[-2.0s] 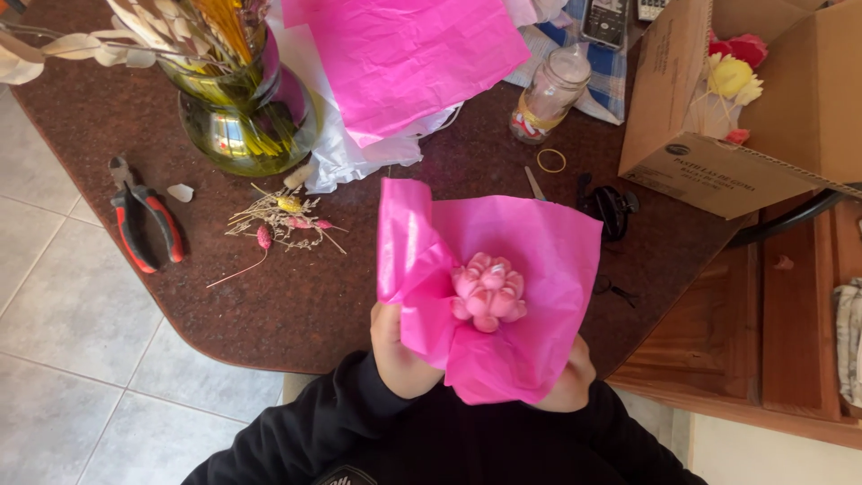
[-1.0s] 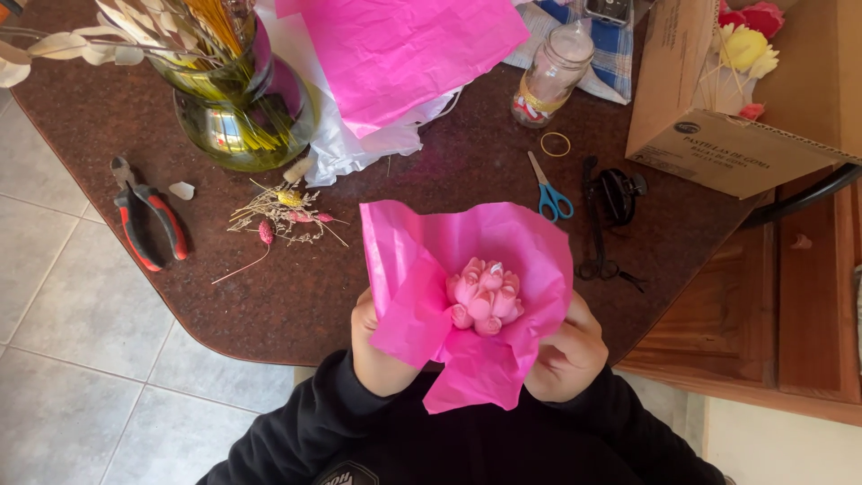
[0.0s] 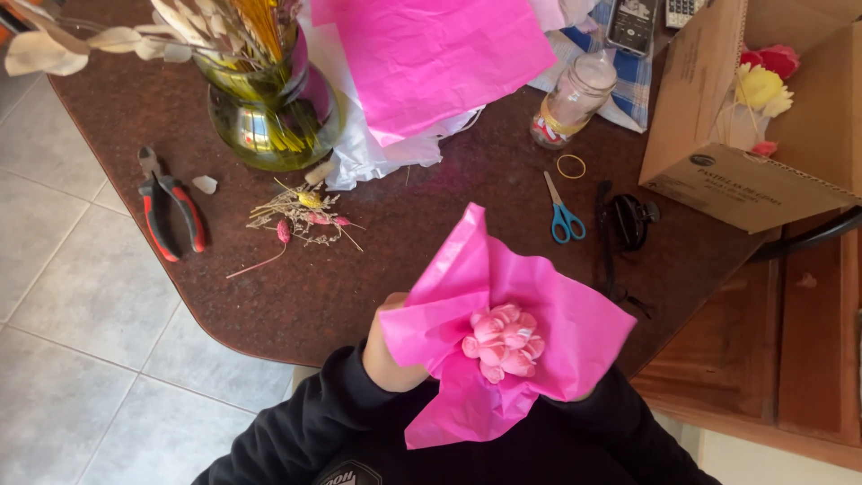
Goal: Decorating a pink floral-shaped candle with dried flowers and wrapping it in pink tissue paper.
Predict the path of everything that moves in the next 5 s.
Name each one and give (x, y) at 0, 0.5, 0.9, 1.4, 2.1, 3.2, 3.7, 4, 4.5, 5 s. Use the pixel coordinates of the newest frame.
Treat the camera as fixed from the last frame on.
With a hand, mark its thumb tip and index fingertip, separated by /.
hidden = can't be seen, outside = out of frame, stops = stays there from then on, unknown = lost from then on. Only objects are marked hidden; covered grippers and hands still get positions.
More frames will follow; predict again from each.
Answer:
pink flower candle in pink tissue paper: (501, 341) (503, 327) (483, 293) (470, 297) (449, 277) (431, 238) (425, 230) (424, 201) (437, 212) (466, 218)
left hand: (463, 331)/(469, 310) (455, 313)/(475, 300) (466, 296)/(477, 278) (445, 264)/(470, 269) (391, 260)/(406, 262) (422, 233)/(419, 222) (448, 237)/(445, 212) (455, 250)/(446, 189) (475, 261)/(464, 211) (480, 302)/(473, 208)
right hand: (508, 274)/(483, 312) (515, 252)/(482, 277) (505, 271)/(483, 257) (461, 327)/(498, 268) (520, 294)/(541, 283) (371, 320)/(382, 286) (477, 245)/(491, 237) (530, 249)/(548, 251) (455, 282)/(489, 257) (492, 266)/(496, 260)

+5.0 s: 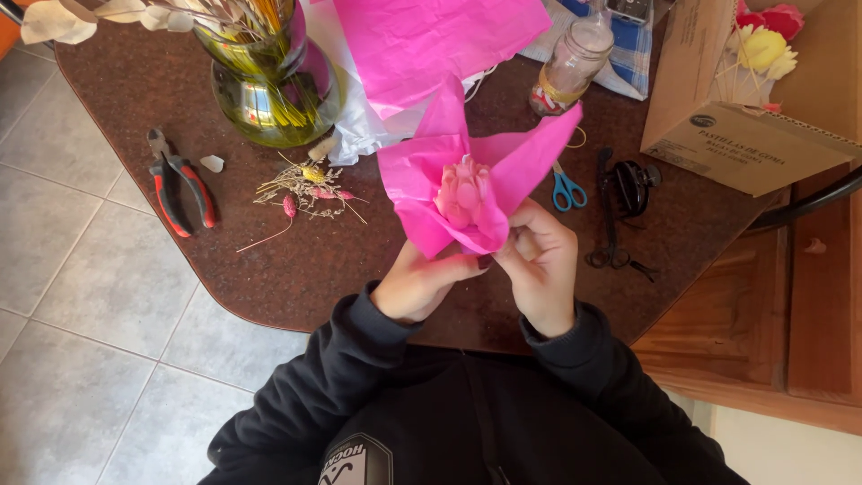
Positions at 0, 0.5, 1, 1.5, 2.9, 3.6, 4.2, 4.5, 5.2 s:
pink flower candle in pink tissue paper: (462, 191) (441, 181) (432, 191) (438, 190) (433, 209) (440, 210) (431, 179) (459, 189) (472, 206)
left hand: (478, 273)/(469, 182) (459, 235)/(463, 189) (462, 249)/(472, 169) (441, 256)/(447, 164) (430, 202)/(441, 185) (412, 199)/(435, 186) (465, 230)/(457, 187) (475, 249)/(477, 199) (480, 247)/(464, 200)
right hand: (489, 237)/(493, 231) (524, 215)/(531, 206) (509, 240)/(520, 228) (505, 235)/(507, 204) (490, 240)/(492, 219) (539, 212)/(535, 187) (481, 231)/(500, 207) (490, 224)/(496, 208) (495, 251)/(488, 213)

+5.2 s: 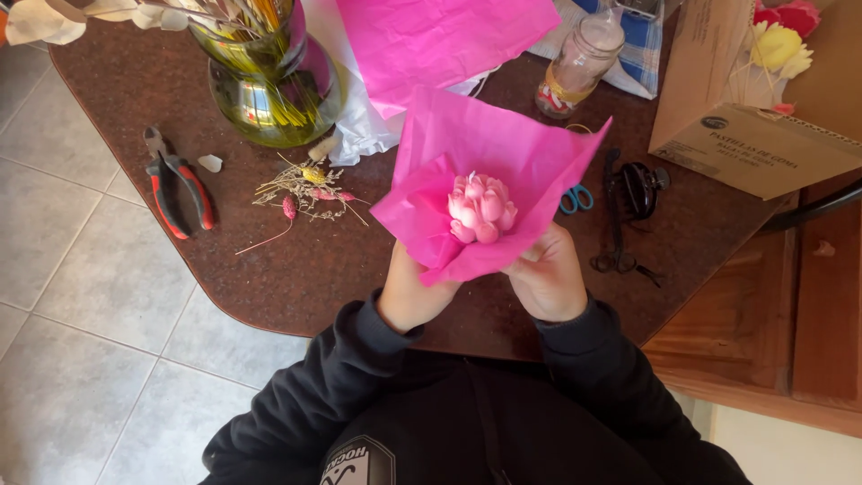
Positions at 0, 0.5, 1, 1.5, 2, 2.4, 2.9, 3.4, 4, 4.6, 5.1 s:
pink flower candle in pink tissue paper: (480, 206) (571, 154) (566, 157) (558, 159) (536, 173) (531, 183) (527, 171) (473, 166) (455, 155) (456, 228) (484, 222)
left hand: (486, 248)/(472, 200) (511, 257)/(506, 241) (544, 239)/(529, 228) (535, 203)/(518, 187) (522, 252)/(466, 198) (486, 222)/(467, 217) (514, 246)/(494, 216) (452, 218)/(428, 194) (417, 212)/(390, 182) (424, 239)/(432, 208) (431, 236)/(446, 215)
right hand: (502, 252)/(496, 213) (576, 208)/(540, 185) (561, 214)/(533, 188) (557, 226)/(530, 173) (538, 239)/(519, 178) (539, 237)/(524, 179) (510, 228)/(522, 201) (489, 308)/(517, 283) (466, 202)/(514, 71) (472, 336)/(486, 323) (514, 323)/(494, 310)

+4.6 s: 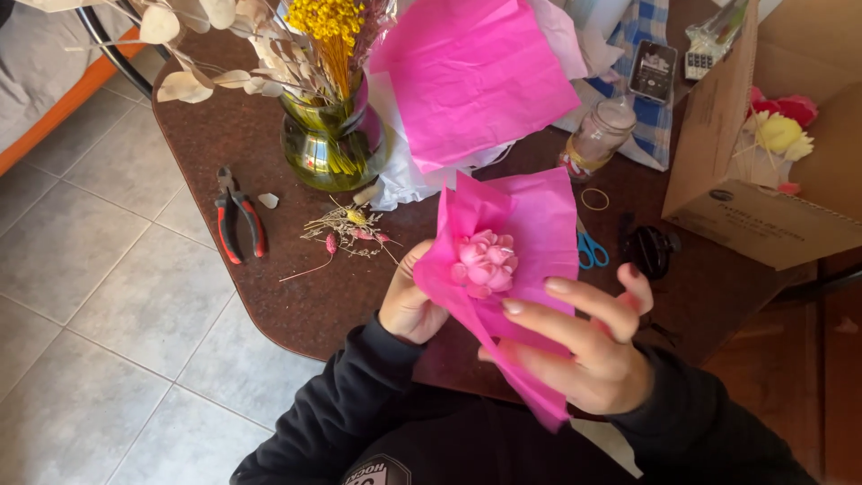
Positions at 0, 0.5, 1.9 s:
pink flower candle in pink tissue paper: (486, 263) (510, 261) (498, 301)
left hand: (456, 272)/(465, 245) (460, 272)/(474, 254) (458, 308)/(490, 283)
right hand: (495, 359)/(510, 345) (534, 348)/(517, 335) (560, 357)/(577, 293)

